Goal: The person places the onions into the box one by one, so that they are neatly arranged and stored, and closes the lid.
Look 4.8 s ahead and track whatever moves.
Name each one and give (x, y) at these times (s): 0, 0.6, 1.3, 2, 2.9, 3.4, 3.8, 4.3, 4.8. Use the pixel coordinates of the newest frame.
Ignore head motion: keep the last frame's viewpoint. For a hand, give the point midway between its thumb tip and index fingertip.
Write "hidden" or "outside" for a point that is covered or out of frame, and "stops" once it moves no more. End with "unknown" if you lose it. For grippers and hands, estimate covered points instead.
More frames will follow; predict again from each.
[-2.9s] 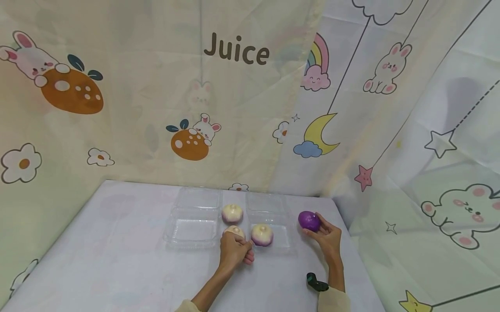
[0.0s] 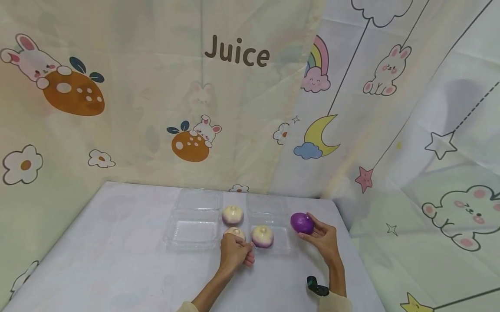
purple onion: (302, 223) (300, 223) (298, 223) (295, 223) (292, 226) (291, 227) (291, 228) (289, 229) (289, 231)
right hand: (307, 224) (305, 225) (303, 226) (300, 226) (296, 228) (294, 229) stops

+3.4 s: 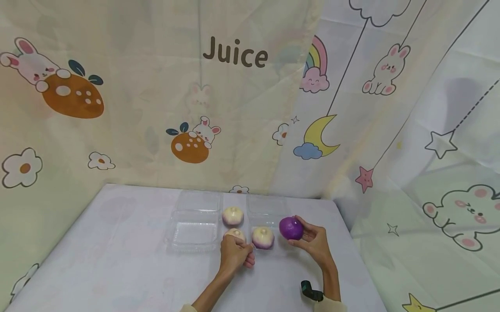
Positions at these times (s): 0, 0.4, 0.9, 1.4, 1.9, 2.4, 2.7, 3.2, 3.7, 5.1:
purple onion: (291, 228) (291, 228) (289, 230) (289, 232) (286, 232) (285, 232) stops
right hand: (294, 230) (294, 231) (293, 231) (292, 233) (289, 233) (288, 233) (288, 234) (286, 234) (285, 234) (284, 238)

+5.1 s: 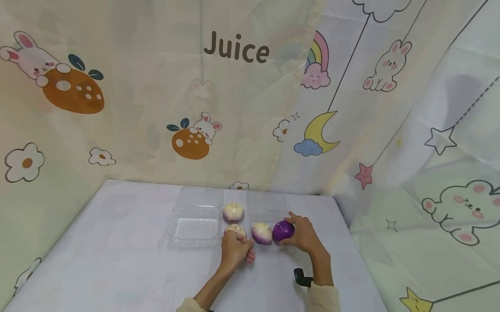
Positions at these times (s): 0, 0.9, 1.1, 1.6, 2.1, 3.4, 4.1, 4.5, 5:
right hand: (284, 233) (284, 233) (284, 233) (284, 233) (284, 233) (286, 225) (299, 207) (295, 204) (294, 202)

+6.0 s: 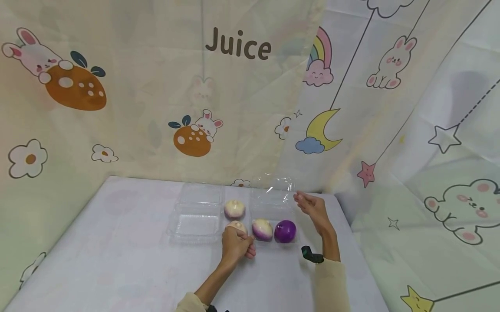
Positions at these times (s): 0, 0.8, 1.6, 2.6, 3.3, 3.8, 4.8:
clear plastic box with hinged lid: (273, 214) (274, 214) (274, 218) (274, 222) (275, 224) stops
right hand: (301, 195) (303, 199) (306, 201) (305, 208) (304, 215) (303, 218) (300, 221)

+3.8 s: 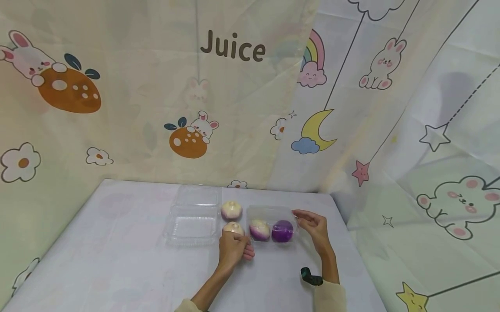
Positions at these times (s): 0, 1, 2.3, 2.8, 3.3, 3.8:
right hand: (299, 217) (297, 221) (303, 229) (300, 243) (299, 246) (299, 247)

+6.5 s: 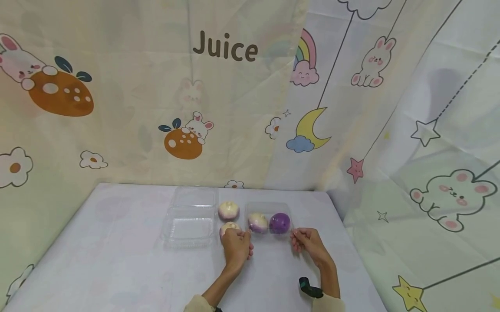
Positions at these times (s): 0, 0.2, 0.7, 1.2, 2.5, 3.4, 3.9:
left hand: (252, 236) (253, 235) (252, 233) (252, 232) (251, 231) (246, 229) (221, 222)
right hand: (294, 236) (294, 235) (293, 233) (294, 232) (296, 232) (300, 232) (300, 227)

